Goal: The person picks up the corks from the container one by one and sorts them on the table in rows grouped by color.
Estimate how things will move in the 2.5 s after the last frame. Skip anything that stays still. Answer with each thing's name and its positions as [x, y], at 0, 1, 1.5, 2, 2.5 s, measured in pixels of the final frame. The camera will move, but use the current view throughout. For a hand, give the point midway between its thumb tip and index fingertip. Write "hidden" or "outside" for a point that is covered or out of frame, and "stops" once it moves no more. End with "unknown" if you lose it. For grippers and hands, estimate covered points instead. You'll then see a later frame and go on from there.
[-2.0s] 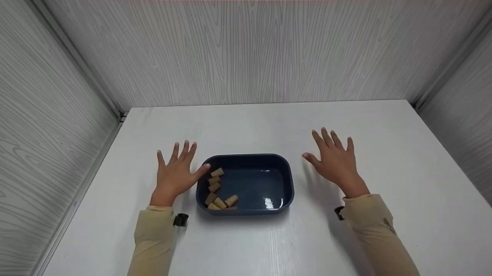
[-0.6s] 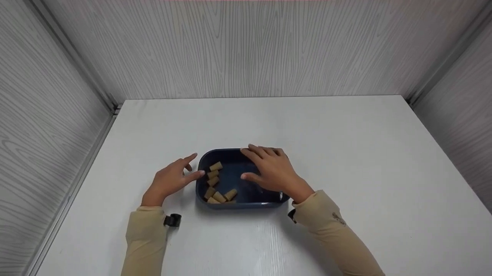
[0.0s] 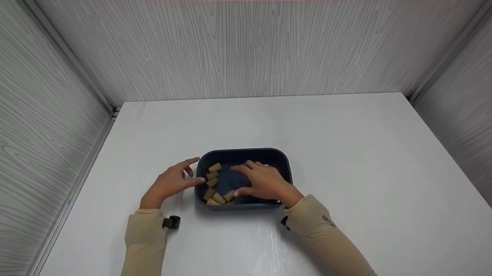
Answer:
tan cork: [230, 195] [230, 195] [230, 195] [238, 180] [258, 162]
right hand: [230, 177] [227, 189] [228, 189] [237, 175] [259, 158]

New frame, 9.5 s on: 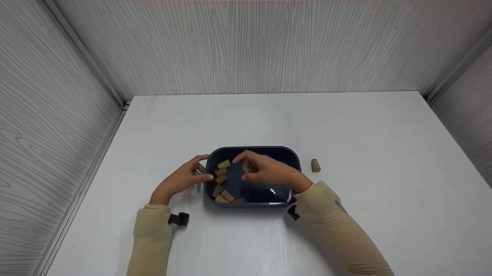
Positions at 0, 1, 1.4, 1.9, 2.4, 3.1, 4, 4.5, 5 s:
tan cork: [227, 195] [227, 195] [227, 195] [227, 195] [227, 195] [227, 195] [241, 178] [255, 163] [279, 151]
right hand: [235, 166] [227, 185] [227, 191] [226, 191] [225, 190] [227, 189] [240, 173] [255, 159] [280, 147]

